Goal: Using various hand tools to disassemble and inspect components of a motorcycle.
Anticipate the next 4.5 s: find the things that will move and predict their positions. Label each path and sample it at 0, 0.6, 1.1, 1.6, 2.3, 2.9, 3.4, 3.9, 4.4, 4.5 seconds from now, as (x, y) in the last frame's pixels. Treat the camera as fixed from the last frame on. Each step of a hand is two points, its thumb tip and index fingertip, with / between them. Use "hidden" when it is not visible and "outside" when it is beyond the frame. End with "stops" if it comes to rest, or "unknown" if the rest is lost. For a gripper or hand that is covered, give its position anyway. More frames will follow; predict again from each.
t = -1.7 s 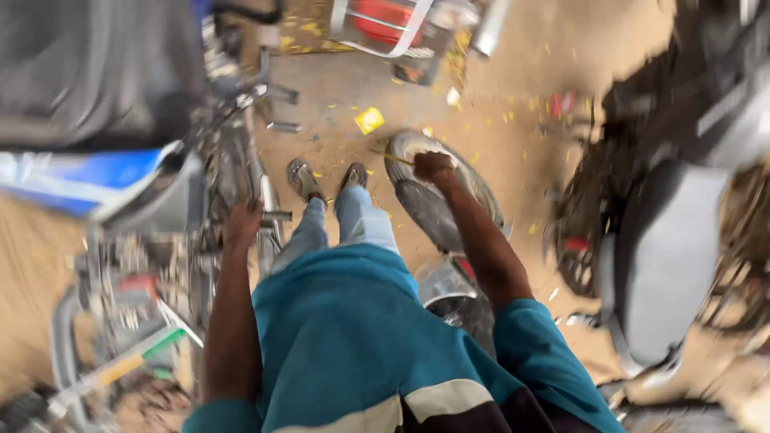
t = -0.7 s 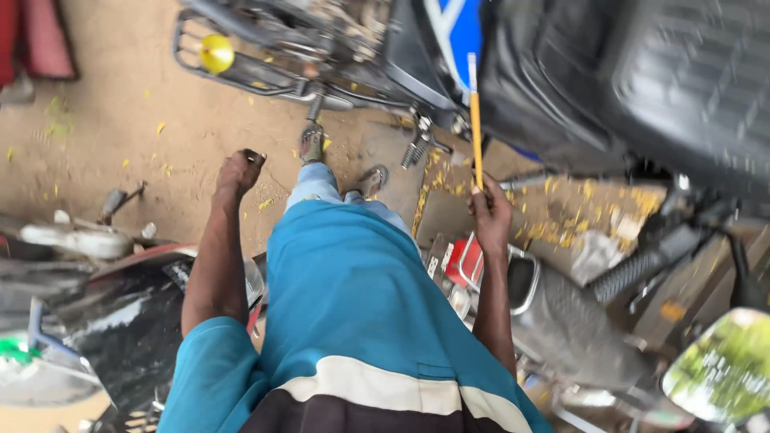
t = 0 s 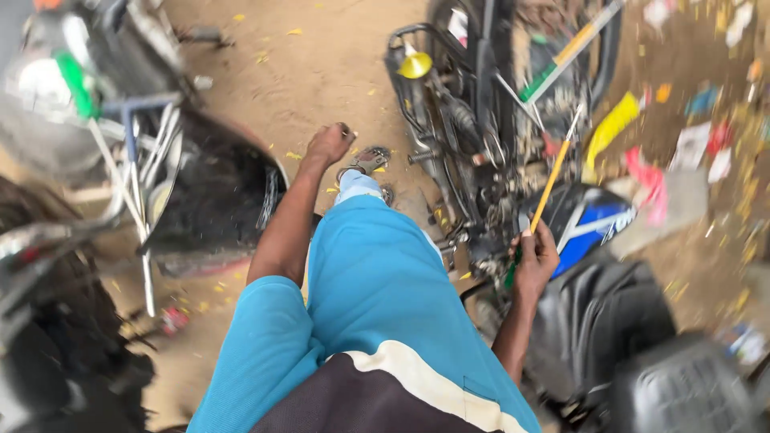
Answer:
long yellow-shafted screwdriver with green handle: (550, 186) (505, 84) (353, 18) (270, 92) (261, 77) (180, 138) (200, 273) (262, 358) (352, 413) (375, 421)
bunch of metal T-handle socket wrenches: (130, 162) (130, 162) (130, 162) (130, 162) (165, 286) (229, 311) (372, 432) outside outside outside
steel screwdriver with large green handle: (87, 108) (87, 108) (87, 108) (87, 108) (169, 244) (168, 249) (307, 401) (410, 429) outside outside
left hand: (355, 136)/(347, 135) (350, 144)/(346, 139) (326, 138)/(316, 130) (275, 225)/(252, 224) (255, 240)/(252, 242) (178, 261)/(175, 279) (305, 375)/(304, 385) (384, 358)/(386, 363) (452, 372)/(453, 379) (456, 372)/(456, 379)
right hand: (528, 232)/(534, 215) (508, 135)/(512, 111) (371, 62)/(363, 54) (298, 122)/(291, 122) (305, 110)/(298, 111) (230, 142)/(225, 147) (242, 253)/(241, 258) (296, 319)/(297, 322) (385, 370)/(382, 371) (403, 384)/(398, 388)

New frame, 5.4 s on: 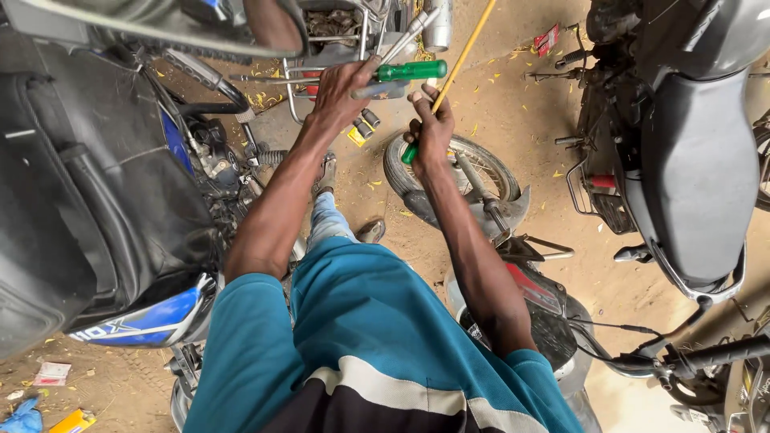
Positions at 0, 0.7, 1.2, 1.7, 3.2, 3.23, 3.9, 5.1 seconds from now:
long yellow-shafted screwdriver with green handle: (455, 70) (432, 80) (436, 54) (377, 32) (379, 21) (378, 21) (387, 49) (370, 20)
bunch of metal T-handle socket wrenches: (355, 79) (355, 78) (378, 47) (354, 54) (355, 58) (356, 58) (353, 64) (341, 48)
steel screwdriver with large green handle: (383, 73) (381, 46) (307, 17) (306, 45) (328, 58) (331, 58) (327, 46) (292, 44)
left hand: (368, 78)/(376, 60) (372, 64)/(366, 55) (311, 40)/(302, 34) (302, 71)/(281, 59) (328, 104)/(324, 96) (331, 105)/(326, 97) (329, 114)/(312, 102) (284, 111)/(274, 103)
right hand: (415, 97)/(424, 87) (381, 101)/(388, 92) (409, 97)/(414, 87) (387, 81)/(383, 65) (364, 63)/(368, 45) (364, 69)/(367, 50) (368, 98)/(376, 94) (354, 60)/(362, 47)

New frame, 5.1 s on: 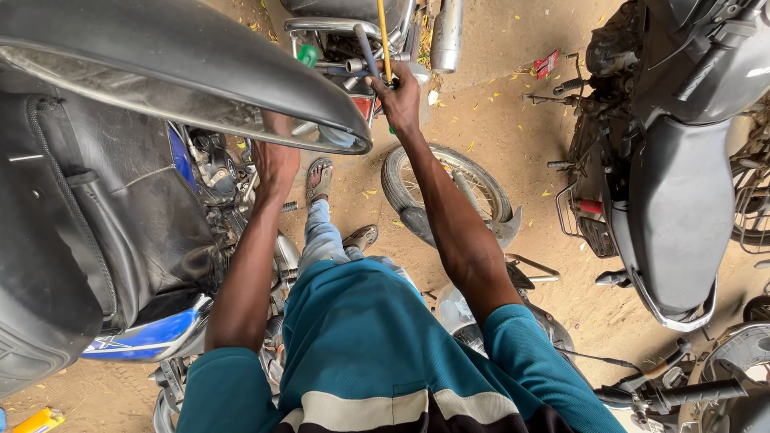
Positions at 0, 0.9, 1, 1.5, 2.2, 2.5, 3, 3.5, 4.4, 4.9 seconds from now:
long yellow-shafted screwdriver with green handle: (385, 42) (437, 63) (450, 65) (473, 67) (601, 81) (564, 66) (549, 62) (508, 64) (473, 67) (466, 66)
bunch of metal T-handle socket wrenches: (355, 67) (371, 67) (373, 67) (379, 67) (384, 64) stops
steel screwdriver with large green handle: (306, 58) (364, 91) (371, 93) (397, 103) (511, 90) (482, 80) (465, 80) (435, 83) (406, 89) (406, 87)
left hand: (293, 124)/(282, 114) (349, 90)/(341, 96) (354, 97)/(350, 101) (375, 111)/(379, 101) (332, 115)/(317, 95) (315, 104)/(308, 92) (322, 104)/(308, 89) (309, 106)/(300, 94) (304, 99)/(295, 85) (310, 91)/(301, 83)
right hand: (366, 79)/(375, 67) (411, 102)/(416, 93) (418, 103)/(424, 94) (445, 92)/(449, 97) (568, 89)/(562, 103) (538, 73)/(536, 84) (517, 72)/(518, 86) (485, 72)/(489, 82) (452, 85)/(457, 93) (449, 85)/(448, 96)

